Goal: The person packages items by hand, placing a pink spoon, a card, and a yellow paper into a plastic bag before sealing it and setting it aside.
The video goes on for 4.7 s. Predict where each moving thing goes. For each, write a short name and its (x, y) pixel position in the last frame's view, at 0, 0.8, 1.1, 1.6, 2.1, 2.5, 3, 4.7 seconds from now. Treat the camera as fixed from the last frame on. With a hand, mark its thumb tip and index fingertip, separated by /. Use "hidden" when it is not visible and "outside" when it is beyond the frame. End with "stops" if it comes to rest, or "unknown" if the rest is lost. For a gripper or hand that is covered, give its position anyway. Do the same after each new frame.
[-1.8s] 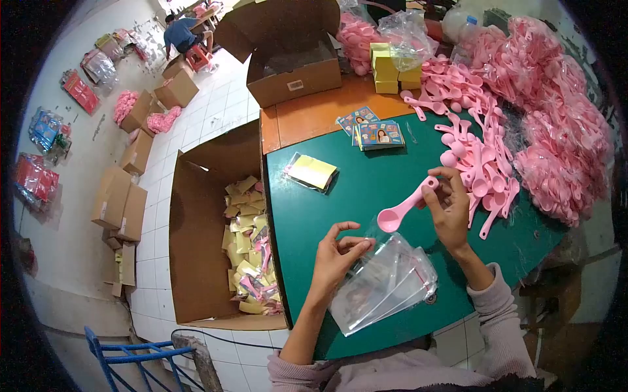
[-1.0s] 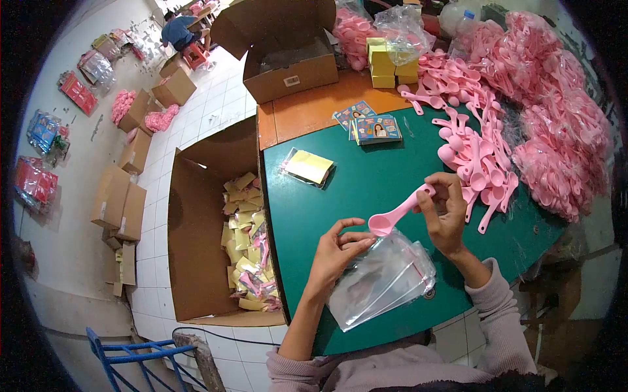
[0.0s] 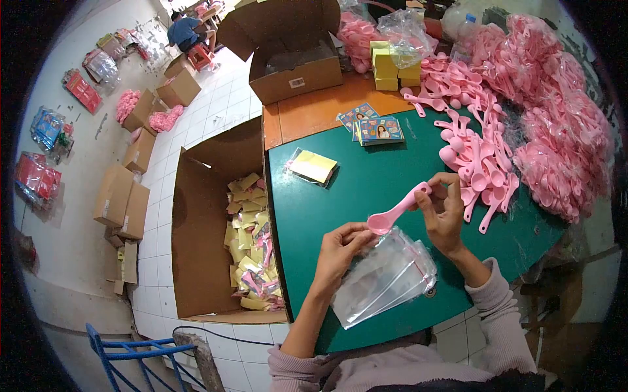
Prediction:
pink plastic spoon: (397, 210) (387, 229) (367, 225) (350, 229) (360, 237) (371, 251) (373, 211) (371, 220)
clear plastic bag: (367, 259) (370, 253) (357, 226) (343, 226) (356, 234) (368, 247) (372, 203) (357, 206)
picture card with yellow back: (381, 129) (381, 129) (381, 129) (389, 126) (384, 202) (374, 233) (368, 197) (358, 196)
left hand: (368, 231)/(372, 227) (378, 228)/(381, 233) (357, 192)/(377, 203) (335, 197)/(352, 200) (357, 205)/(363, 211) (365, 219)/(351, 204) (347, 208)/(352, 204) (353, 229)/(352, 217)
right hand: (417, 193)/(429, 182) (393, 202)/(401, 192) (389, 160)/(381, 172) (402, 120)/(408, 112) (404, 184)/(403, 174) (387, 221)/(394, 209) (386, 200)/(387, 195) (452, 181)/(453, 181)

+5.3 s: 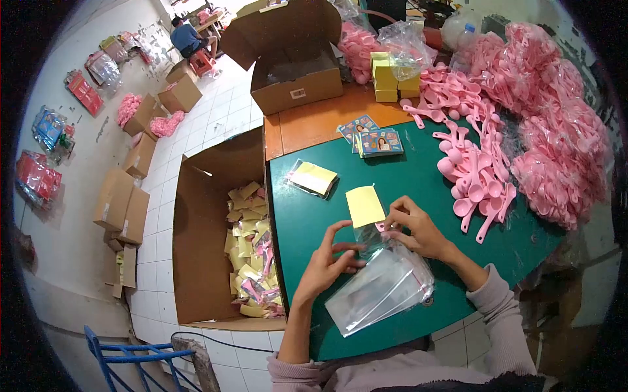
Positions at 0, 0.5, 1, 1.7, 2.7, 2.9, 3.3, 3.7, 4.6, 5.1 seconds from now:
pink plastic spoon: (380, 226) (381, 231) (363, 231) hidden hidden hidden hidden hidden hidden hidden
clear plastic bag: (366, 213) (366, 212) (349, 211) (297, 114) (293, 118) stops
picture card with yellow back: (365, 206) (365, 209) (347, 207) (296, 112) (292, 116) stops
sealed packet with yellow card: (312, 178) (312, 178) (312, 178) (298, 120) hidden hidden hidden hidden hidden hidden
pink plastic spoon: hidden hidden hidden hidden (426, 211) (410, 214) (392, 235) (383, 241) (350, 271) (355, 282)
clear plastic bag: hidden hidden hidden hidden (367, 270) (367, 270) (365, 267) (365, 264) (355, 262) (361, 271)
picture card with yellow back: hidden hidden hidden hidden (382, 142) (382, 142) (382, 142) (382, 142) (385, 211) (381, 252)
left hand: (354, 249)/(349, 225) (364, 242)/(356, 239) (347, 236)/(344, 217) (309, 129)/(289, 114) (374, 250)/(373, 245) (374, 251)/(371, 241) (371, 244)/(370, 230) (367, 243)/(380, 250) (348, 229)/(364, 234) (365, 245)/(372, 242)
right hand: (387, 236)/(388, 227) (387, 226)/(390, 224) (389, 225)/(385, 223) (407, 214)/(405, 210) (432, 190)/(435, 178) (424, 200)/(433, 184) (408, 223)/(415, 207) (405, 216)/(408, 211) (394, 191)/(393, 181) (387, 234)/(385, 231)

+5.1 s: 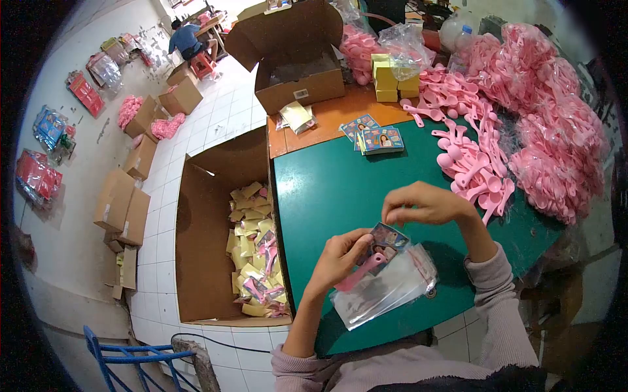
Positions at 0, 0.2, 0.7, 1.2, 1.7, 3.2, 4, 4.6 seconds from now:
pink plastic spoon: (360, 273) (360, 271) (368, 273) (372, 255) hidden hidden (373, 228) (378, 234)
clear plastic bag: (366, 263) (366, 260) (371, 262) (376, 246) (378, 194) (362, 211) stops
picture card with yellow back: (385, 243) (379, 246) (376, 251) (370, 243) (375, 192) (362, 203) (361, 205) (363, 213)
left hand: (369, 236)/(375, 234) (367, 233)/(374, 225) (373, 240)/(360, 213) (329, 267)/(330, 256) (243, 346)/(241, 341) (351, 247)/(340, 223) (355, 242)/(356, 236) (361, 244)/(355, 242)
right hand: (391, 224)/(389, 222) (392, 232)/(390, 227) (386, 250)/(380, 242) (401, 233)/(396, 226) (400, 200)/(401, 194) (366, 261)/(366, 248) (386, 241)/(378, 223) (383, 232)/(385, 233)

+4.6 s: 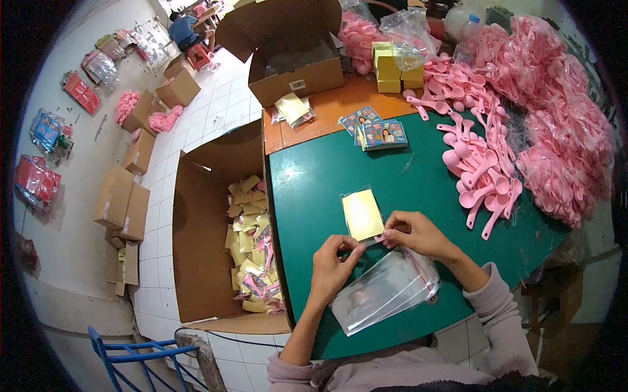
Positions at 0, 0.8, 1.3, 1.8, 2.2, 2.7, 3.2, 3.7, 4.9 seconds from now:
pink plastic spoon: (378, 238) (333, 212) (316, 204) (316, 204) (316, 204) (316, 204) hidden hidden hidden
clear plastic bag: (363, 216) (317, 193) (303, 186) stops
picture card with yellow back: (363, 215) (316, 191) (302, 184) stops
pink plastic spoon: hidden hidden (437, 191) (411, 217) (399, 218) (396, 229) (353, 274) (349, 267) (384, 242)
clear plastic bag: hidden hidden (377, 279) (369, 268) (367, 267) (367, 269) (360, 262) (357, 254) (389, 232)
picture card with yellow back: hidden hidden (386, 133) (386, 133) (386, 133) (386, 133) (386, 133) (388, 134) (385, 226)
left hand: (360, 247)/(354, 245) (326, 227)/(317, 210) (385, 259)/(379, 249) (365, 246)/(365, 242) (369, 247)/(368, 237) (369, 245)/(370, 234) (347, 233)/(366, 234) (339, 231)/(356, 225) (356, 245)/(347, 210)
right hand: (384, 237)/(385, 237) (444, 188)/(439, 175) (454, 178)/(455, 171) (427, 195)/(430, 190) (422, 198)/(424, 190) (417, 206)/(418, 195) (386, 206)/(374, 207) (401, 130)/(405, 123) (409, 230)/(412, 225)

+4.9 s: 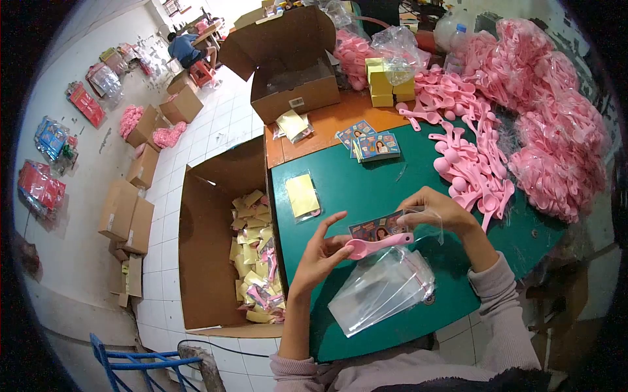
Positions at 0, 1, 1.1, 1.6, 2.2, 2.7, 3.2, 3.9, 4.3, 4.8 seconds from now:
clear plastic bag: (303, 196) (303, 196) (303, 196) (303, 196) (303, 196) (303, 196) (303, 196) (300, 125) hidden hidden
picture card with yellow back: (302, 194) (302, 194) (302, 194) (302, 194) (302, 194) (302, 194) (302, 194) (299, 123) hidden hidden
pink plastic spoon: (379, 244) (371, 236) (370, 238) (362, 246) (373, 247) (375, 243) (359, 235) hidden hidden hidden
clear plastic bag: (383, 234) (356, 221) (357, 223) (354, 228) (360, 231) (360, 227) (343, 217) (297, 119) stops
picture card with yellow back: (378, 228) (355, 215) (356, 219) (352, 219) (356, 224) (358, 222) (340, 213) (297, 117) stops
stack of picture cards: (372, 145) (372, 145) (372, 145) (372, 145) (372, 145) (372, 145) (372, 145) (372, 145) (365, 141) (382, 155)
left hand: (353, 247)/(344, 217) (354, 258)/(338, 234) (357, 259)/(343, 235) (346, 254)/(347, 248) (358, 265)/(355, 258) (354, 254)/(349, 251) (337, 242)/(329, 220) (293, 121)/(271, 122) (376, 250)/(369, 222) (346, 275)/(334, 248)
right hand: (401, 231)/(405, 227) (365, 272)/(363, 262) (367, 276)/(368, 266) (488, 162)/(487, 139) (380, 253)/(382, 244) (381, 237)/(385, 236) (380, 238)/(373, 227) (397, 224)/(394, 220) (375, 174)/(350, 135) (385, 169)/(369, 141)

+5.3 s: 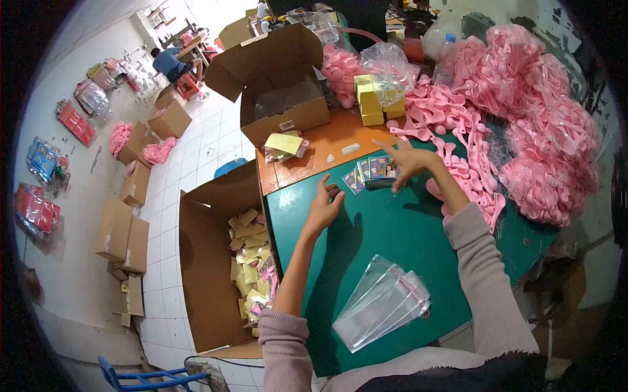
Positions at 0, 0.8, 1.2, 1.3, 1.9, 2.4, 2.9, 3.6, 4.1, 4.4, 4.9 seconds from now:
pink plastic spoon: hidden hidden hidden hidden (458, 218) (406, 270) (403, 272) (396, 281) (395, 285) (393, 282) (361, 294)
clear plastic bag: hidden (364, 293) (365, 296) (365, 296) (361, 301) (361, 305) (364, 304) (367, 305) (368, 306) (367, 301) (364, 284)
left hand: (342, 193)/(328, 176) (371, 258)/(360, 242) (369, 284)/(367, 264) (368, 281)/(365, 264) (371, 285)/(365, 275) (369, 290)/(364, 270) (371, 294)/(366, 267) (376, 294)/(372, 273) (383, 293)/(382, 271) (374, 289)/(381, 282) (355, 269)/(367, 263)
right hand: (397, 192)/(377, 143) (432, 187)/(425, 153) (442, 230)/(431, 209) (444, 233)/(434, 218) (456, 223)/(462, 210) (419, 268)/(418, 261) (418, 267)/(419, 254) (412, 268)/(418, 252) (409, 270)/(420, 258) (408, 261)/(415, 251) (393, 151)/(401, 144)

